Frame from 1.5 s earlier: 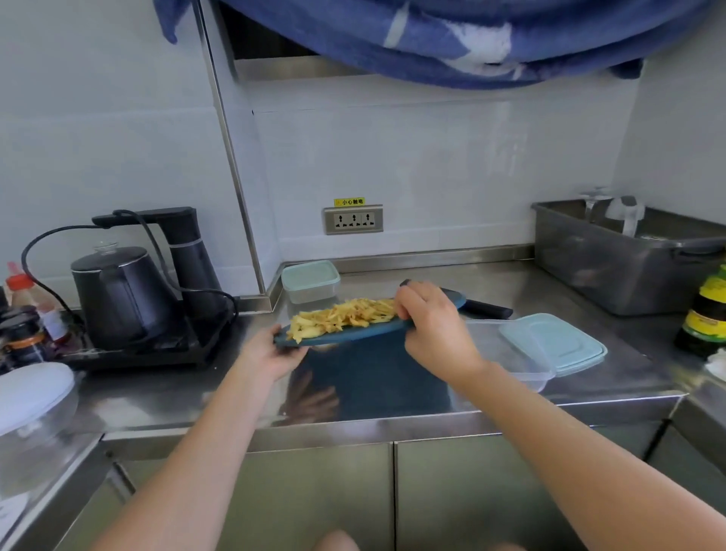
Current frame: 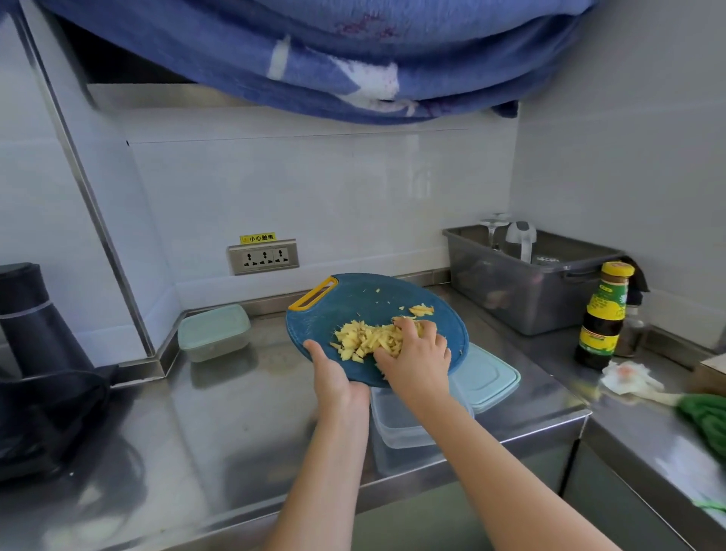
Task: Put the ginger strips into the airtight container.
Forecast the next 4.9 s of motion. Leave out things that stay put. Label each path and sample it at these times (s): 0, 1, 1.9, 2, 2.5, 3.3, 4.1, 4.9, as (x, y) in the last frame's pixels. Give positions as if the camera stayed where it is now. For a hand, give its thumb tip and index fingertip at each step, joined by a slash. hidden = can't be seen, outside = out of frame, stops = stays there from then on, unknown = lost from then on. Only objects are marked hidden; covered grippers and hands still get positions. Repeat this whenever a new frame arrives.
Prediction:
round blue cutting board: (377, 327) (345, 326) (372, 315) (375, 318) (357, 310) (378, 314) (385, 310) (386, 294)
pile of ginger strips: (372, 337) (365, 340) (359, 331) (364, 332) (417, 401) stops
left hand: (313, 337)/(340, 325) (288, 337)/(306, 333) (301, 325)/(326, 314) (305, 327)/(329, 316) (294, 323)/(316, 314) (317, 316)/(340, 303) (329, 322)/(349, 312) (323, 312)/(345, 296)
right hand: (380, 346)/(397, 319) (400, 387)/(404, 361) (383, 309)/(374, 309) (376, 321)/(375, 325) (386, 373)/(392, 373) (322, 314)/(320, 297) (381, 358)/(380, 355) (366, 288)/(368, 258)

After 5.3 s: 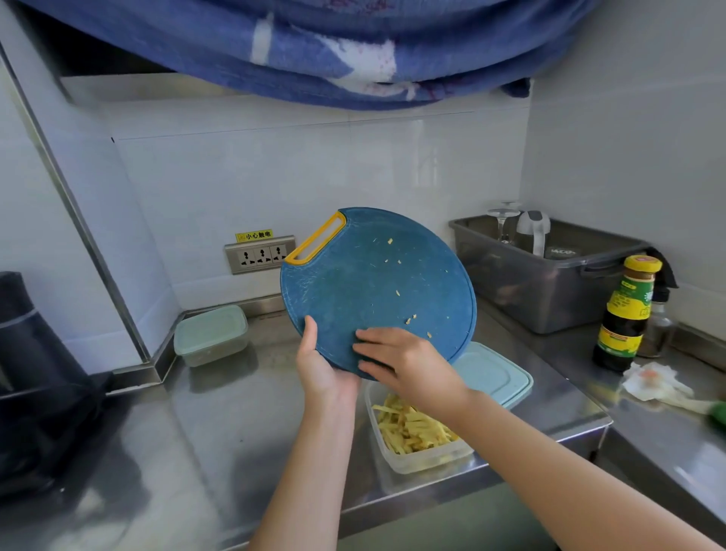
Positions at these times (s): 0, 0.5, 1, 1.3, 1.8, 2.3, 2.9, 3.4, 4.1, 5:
round blue cutting board: (378, 294) (377, 278) (381, 278) (361, 265) (385, 273) (370, 263) (370, 259) (373, 255) (343, 249) (363, 252)
left hand: (316, 314)/(345, 301) (312, 301)/(331, 285) (302, 305)/(323, 287) (288, 298)/(304, 276) (295, 300)/(314, 279) (284, 291)/(304, 271) (286, 286)/(303, 269) (279, 285)/(298, 268) (258, 283)/(275, 262) (270, 286)/(287, 267)
right hand: (360, 364)/(355, 349) (423, 369)/(402, 367) (413, 323)/(396, 286) (434, 394)/(412, 385) (426, 248)/(420, 206) (423, 349)/(407, 338) (427, 356)/(407, 337) (406, 325)/(383, 281) (414, 354)/(396, 338) (404, 319)/(399, 315)

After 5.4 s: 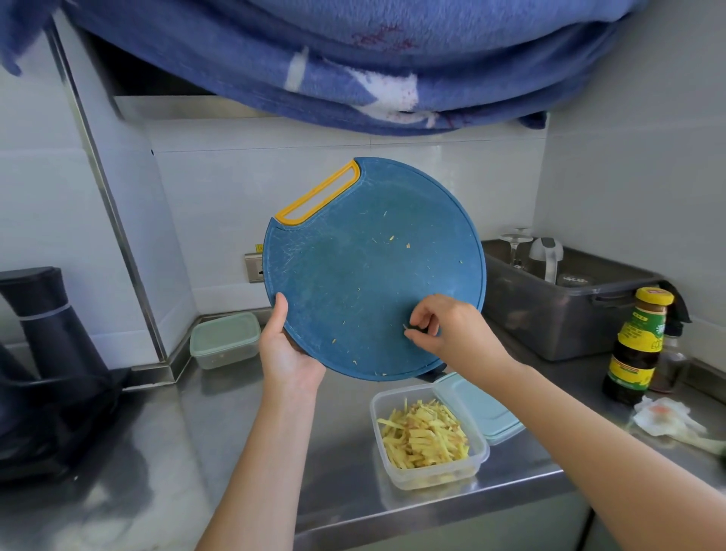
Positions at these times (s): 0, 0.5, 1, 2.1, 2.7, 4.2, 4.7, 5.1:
round blue cutting board: (374, 269) (325, 298) (246, 421) (283, 458) (272, 464) stops
pale blue container lid: (482, 409) (482, 409) (482, 409) (511, 428) (527, 419) (435, 422) stops
left hand: (289, 293)/(307, 276) (243, 311)/(264, 294) (130, 422)/(153, 418) (214, 450)/(194, 450) (420, 475)/(386, 398) (408, 388)/(386, 370) (387, 388)/(395, 375) (384, 380)/(396, 396)
right hand: (408, 331)/(415, 327) (452, 393)/(448, 395) (456, 408)/(466, 419) (529, 463)/(490, 440) (540, 429)/(539, 421) (475, 390)/(464, 398) (464, 381)/(460, 396) (463, 376)/(459, 395)

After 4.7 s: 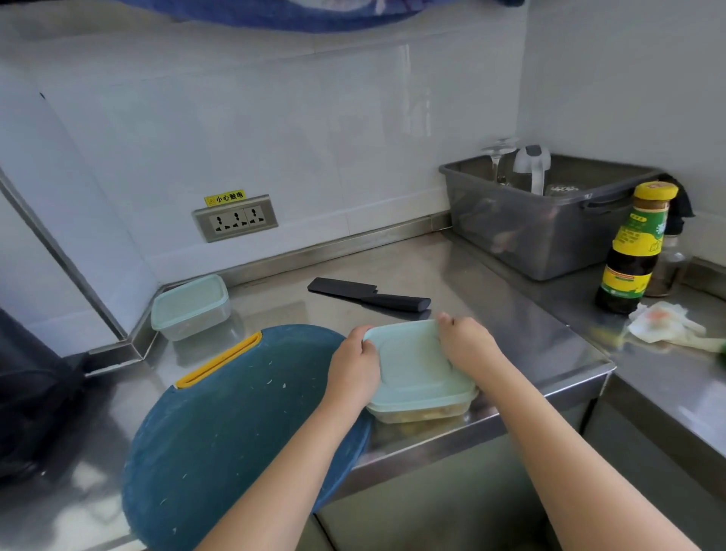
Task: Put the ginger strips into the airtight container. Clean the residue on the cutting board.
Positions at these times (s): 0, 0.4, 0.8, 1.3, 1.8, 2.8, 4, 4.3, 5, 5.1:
round blue cutting board: (246, 437) (246, 437) (246, 437) (246, 437) (246, 437) (246, 437) (263, 436) (291, 419) (445, 330) (452, 332)
pile of ginger strips: (420, 414) (420, 414) (401, 408) hidden hidden (188, 294) (179, 292) stops
clear plastic container: (420, 389) (418, 385) (411, 374) (363, 342) (282, 301) (183, 289) (178, 285) stops
pale blue container lid: (417, 365) (416, 362) (412, 354) (359, 324) (278, 287) (175, 273) stops
left hand: (365, 335)/(373, 319) (362, 326)/(375, 341) (369, 310)/(375, 340) (305, 291)/(324, 321) (298, 339)/(280, 269) (182, 320)/(176, 276) (174, 401)/(163, 432) (187, 371)/(211, 392) (330, 288)/(358, 292) (341, 287)/(368, 293)
right hand: (448, 315)/(445, 331) (447, 309)/(445, 329) (455, 308)/(451, 332) (401, 264)/(401, 289) (316, 241)/(321, 267) (326, 321)/(319, 317) (383, 381)/(384, 400) (426, 380)/(427, 400) (644, 321)/(645, 302) (645, 328)/(644, 315)

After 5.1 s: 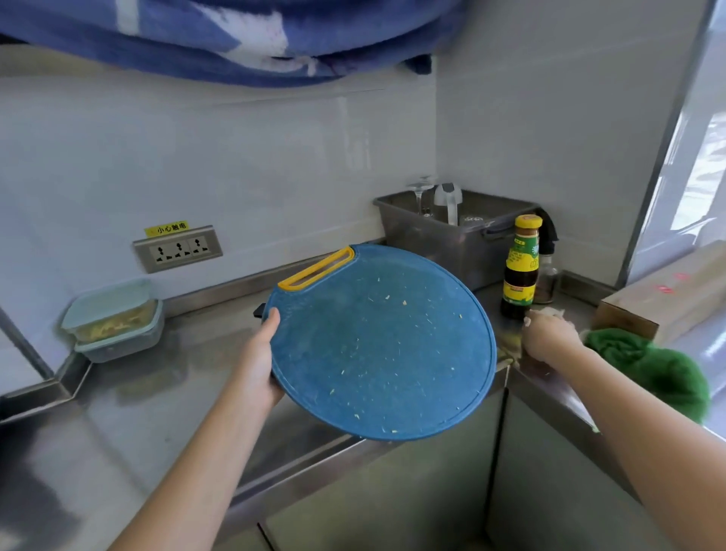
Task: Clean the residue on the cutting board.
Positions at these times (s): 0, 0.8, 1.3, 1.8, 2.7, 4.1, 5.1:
round blue cutting board: (380, 341) (405, 381) (422, 380) (470, 440) (479, 493) outside (445, 521)
crumpled white tissue: (544, 315) (525, 346) hidden hidden (604, 427) stops
left hand: (283, 308)/(308, 312) (302, 367)/(334, 367) (353, 408)/(365, 388) outside/(439, 492) outside outside outside
right hand: (532, 328)/(533, 319) (543, 349)/(533, 329) (550, 346)/(544, 329) outside outside (498, 507)/(520, 459) (553, 537)/(587, 496)

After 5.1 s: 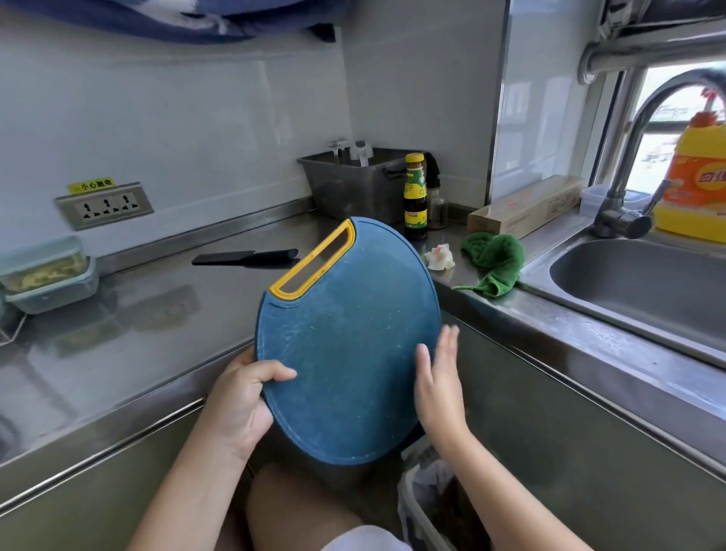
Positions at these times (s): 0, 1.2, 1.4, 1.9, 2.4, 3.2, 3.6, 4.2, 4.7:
round blue cutting board: (348, 341) (331, 276) (329, 274) (355, 299) (358, 301) (363, 297) (351, 301) (309, 293) (290, 290)
left hand: (294, 373)/(308, 341) (293, 315)/(288, 276) (281, 314)/(276, 276) (314, 334)/(311, 296) (326, 332)/(320, 298) (330, 332)/(324, 294) (313, 335)/(308, 299) (258, 308)/(260, 290) (207, 298)/(230, 284)
right hand: (422, 346)/(447, 324) (407, 420)/(372, 368) (441, 399)/(427, 358) (453, 385)/(453, 382) (443, 431)/(424, 373) (425, 378)/(426, 380) (446, 420)/(458, 424) (459, 380)/(438, 372) (433, 256)/(437, 254)

